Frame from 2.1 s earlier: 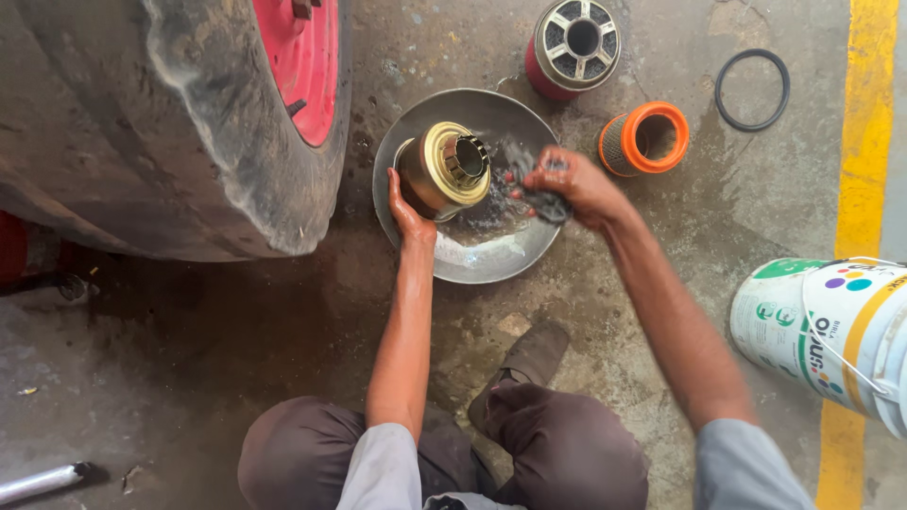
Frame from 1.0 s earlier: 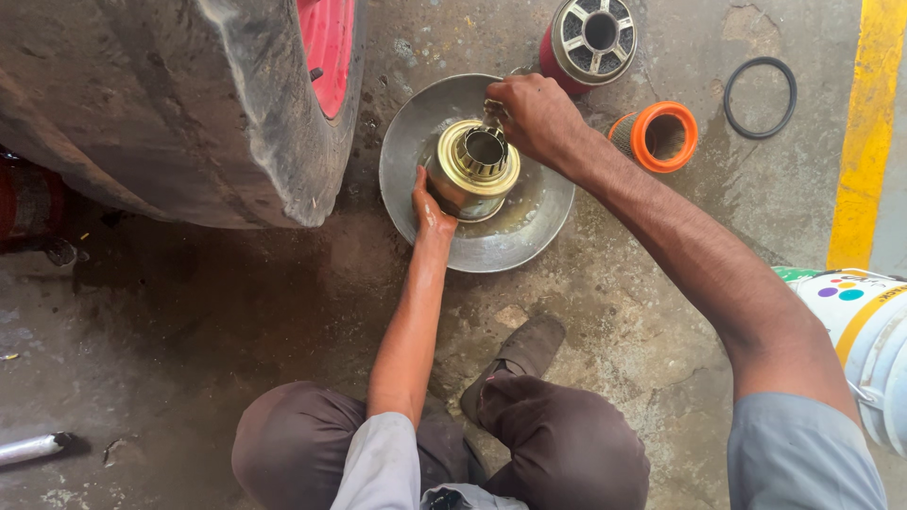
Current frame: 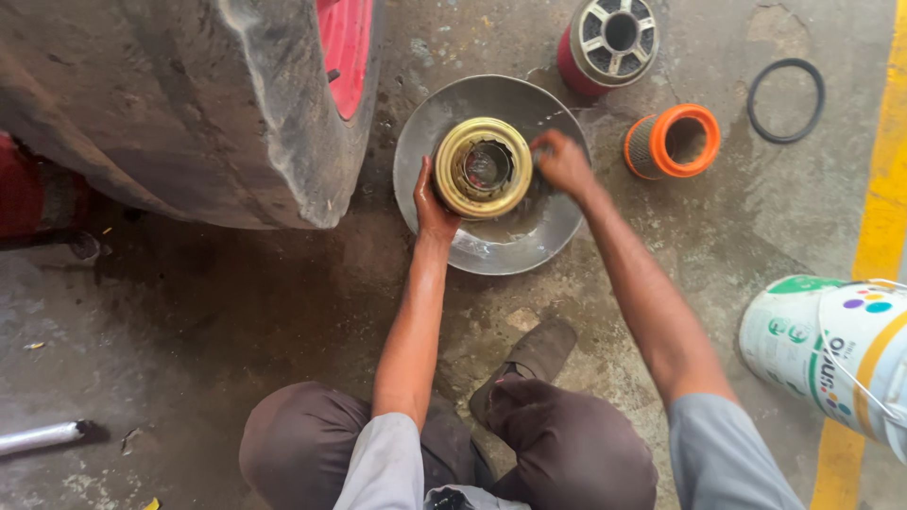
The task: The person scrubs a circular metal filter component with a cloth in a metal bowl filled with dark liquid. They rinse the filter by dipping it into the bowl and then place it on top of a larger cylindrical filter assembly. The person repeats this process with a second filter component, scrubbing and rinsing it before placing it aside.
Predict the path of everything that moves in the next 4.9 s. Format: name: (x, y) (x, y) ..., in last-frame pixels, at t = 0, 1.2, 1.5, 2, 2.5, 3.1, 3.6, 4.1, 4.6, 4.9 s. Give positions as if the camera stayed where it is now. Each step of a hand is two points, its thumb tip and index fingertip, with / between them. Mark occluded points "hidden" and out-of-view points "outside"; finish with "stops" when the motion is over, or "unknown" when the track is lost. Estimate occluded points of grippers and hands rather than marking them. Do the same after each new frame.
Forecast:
gold cylindrical metal filter: (483, 169) (481, 174) (481, 178) (482, 188) (484, 189) (488, 185) (674, 103) (592, 158) (525, 266) (753, 85)
dark grey wet cloth: hidden (563, 218) (523, 166) hidden hidden hidden (522, 179) stops
left hand: (422, 158)/(452, 145) (425, 162)/(455, 154) (432, 164)/(463, 155) (436, 164)/(469, 160) (438, 164)/(472, 160) (435, 166)/(462, 157) (487, 56)/(564, 63) (471, 102)/(516, 75) (449, 184)/(486, 166) outside
right hand: (535, 150)/(533, 138) (562, 188)/(554, 191) (505, 178)/(504, 161) (483, 150)/(481, 146) (479, 144)/(477, 136) (548, 146)/(559, 138) (716, 88)/(666, 53) (614, 75)/(634, 24) (504, 226)/(518, 203) (686, 91)/(688, 70)

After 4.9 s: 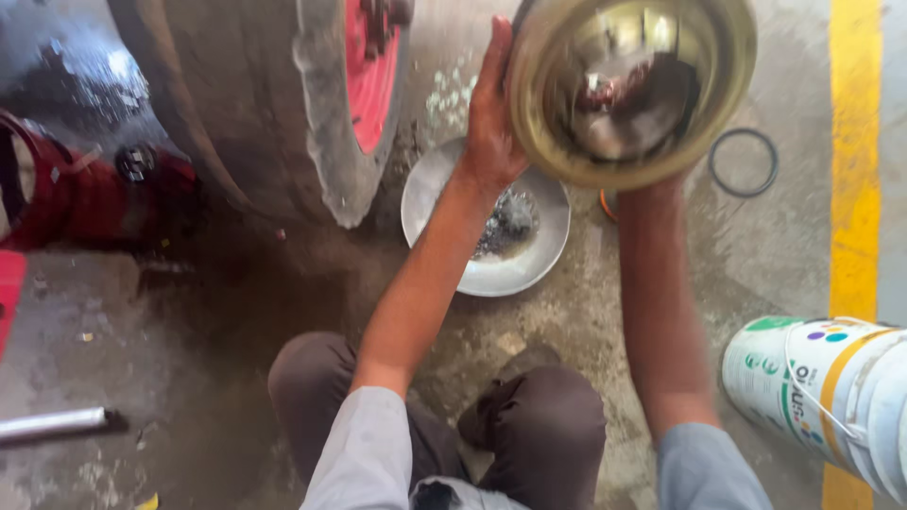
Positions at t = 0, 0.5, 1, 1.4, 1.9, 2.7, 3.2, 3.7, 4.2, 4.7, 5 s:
gold cylindrical metal filter: (628, 82) (546, 187) (493, 254) (609, 95) (521, 159) (644, 180) (684, 168) stops
round spoked mesh filter disc: (572, 95) (572, 95) (572, 95) (572, 95) (572, 95) (572, 95) (598, 70) (619, 112) (630, 277) (621, 287) (624, 285)
red metal cup: (553, 115) (553, 115) (553, 115) (553, 115) (553, 115) (553, 115) (601, 77) (637, 100) (645, 268) (638, 278) (638, 272)
left hand: (488, 45)/(553, 44) (480, 127)/(525, 136) (458, 179)/(489, 173) (498, 71)/(550, 67) (460, 147)/(489, 138) (552, 131)/(545, 111) (558, 96)/(526, 94) (580, 133)/(555, 103) (608, 278)/(595, 245) (582, 270)/(585, 259) (580, 285)/(581, 272)
right hand: (623, 115)/(625, 102) (592, 172)/(587, 163) (530, 214)/(517, 202) (589, 124)/(570, 119) (581, 171)/(568, 156) (673, 174)/(684, 146) (669, 159)/(672, 141) (661, 172)/(660, 161) (625, 299)/(639, 284) (580, 307)/(598, 300) (588, 300)/(600, 302)

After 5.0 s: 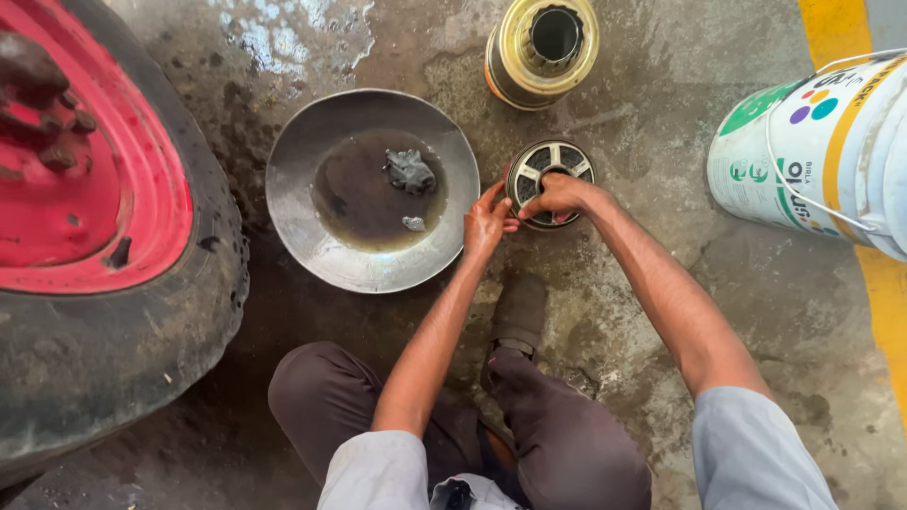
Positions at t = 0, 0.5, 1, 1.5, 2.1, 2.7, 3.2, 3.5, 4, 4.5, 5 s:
round spoked mesh filter disc: (551, 180) (544, 176) (444, 133) (417, 159) (372, 209) stops
red metal cup: (547, 190) (528, 192) (525, 230) (391, 318) (218, 441) hidden hidden hidden hidden hidden (164, 456)
left hand: (509, 200)/(505, 180) (519, 204)/(501, 175) (481, 229)/(485, 220) (356, 310)/(365, 296) (185, 448)/(144, 428) (78, 505)/(67, 492) outside outside outside (20, 465)/(42, 455) (187, 486)/(190, 480)
right hand: (522, 215)/(538, 202) (577, 149)/(541, 163) (445, 158)/(460, 140) (429, 217)/(413, 170) (295, 401)/(267, 385) outside/(48, 508) (214, 398)/(216, 383) (225, 374)/(237, 366) (234, 370)/(245, 364) (247, 358)/(257, 354) (249, 367)/(262, 355)

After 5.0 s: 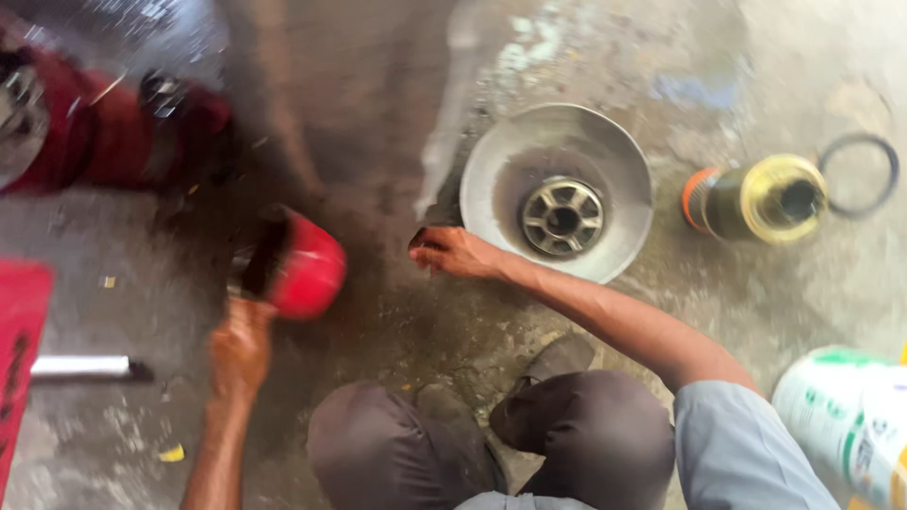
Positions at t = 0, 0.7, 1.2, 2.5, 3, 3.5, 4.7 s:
dark grey wet cloth: hidden hidden hidden (541, 192) (539, 198) (561, 198) (525, 200)
round spoked mesh filter disc: (563, 218) (563, 218) (559, 208) (546, 159) (554, 162) (529, 159) (530, 161)
red metal cup: (291, 264) (672, 307) (683, 331) (700, 329) stops
left hand: (265, 305)/(260, 303) (624, 318)/(640, 293) (548, 239)/(584, 221) (553, 156)/(538, 141) (560, 160)/(546, 143) (537, 154)/(520, 139) (543, 158)/(526, 148)
right hand: (416, 251)/(416, 252) (686, 330)/(681, 332) (675, 360)/(671, 359) (539, 227)/(551, 195) (533, 207)/(531, 187) (574, 225)/(573, 207) (502, 216)/(506, 209)

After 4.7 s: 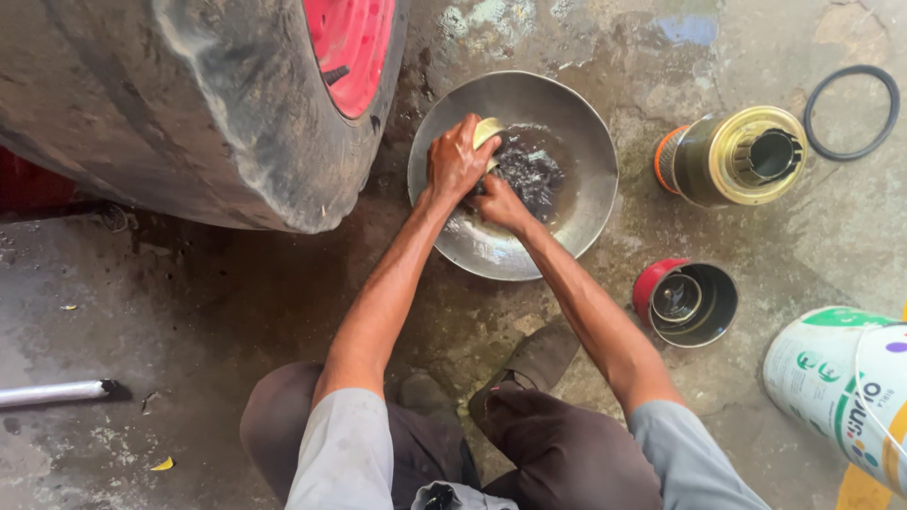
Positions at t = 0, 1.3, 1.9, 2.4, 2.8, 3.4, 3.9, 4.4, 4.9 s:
dark grey wet cloth: (489, 181) hidden hidden hidden hidden hidden hidden (551, 163) (530, 175)
round spoked mesh filter disc: (483, 143) (485, 143) (521, 159) (524, 153) (520, 159) (519, 160) (530, 166) (480, 145) (483, 160)
left hand: (498, 138)/(478, 128) (453, 111)/(452, 122) (484, 138)/(497, 137) (487, 140)/(502, 146) (487, 134)/(500, 140) (484, 141)/(496, 144) (495, 149)/(510, 155) (469, 129)/(460, 115) (448, 126)/(462, 119)
right hand: (470, 199)/(474, 190) (523, 191)/(528, 177) (525, 171)/(521, 155) (518, 168)/(522, 148) (532, 169)/(536, 151) (553, 174)/(542, 159) (523, 173)/(535, 146) (530, 204)/(547, 170) (516, 213)/(529, 180)

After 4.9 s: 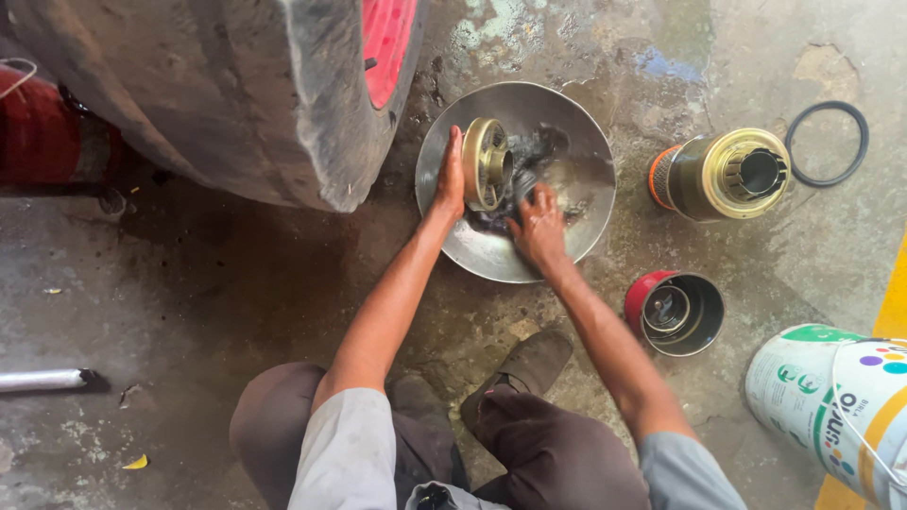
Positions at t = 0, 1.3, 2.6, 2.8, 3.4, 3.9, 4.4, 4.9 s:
dark grey wet cloth: (526, 184) hidden (530, 134) (512, 155) (539, 166) (538, 173) (556, 212) (532, 184)
round spoked mesh filter disc: (485, 164) (533, 143) (514, 181) (509, 156) (491, 161) (503, 160) (516, 156) (512, 169)
left hand: (451, 133)/(463, 130) (503, 123)/(511, 110) (505, 154)/(499, 143) (485, 136)/(487, 138) (494, 122)/(491, 123) (512, 136)/(483, 121) (532, 180)/(499, 123) (511, 207)/(541, 169)
right hand: (512, 219)/(525, 189) (525, 177)/(502, 167) (532, 130)/(535, 115) (508, 182)/(516, 155) (524, 211)/(537, 176) (515, 204)/(529, 174) (547, 199)/(539, 189) (535, 125)/(532, 130)

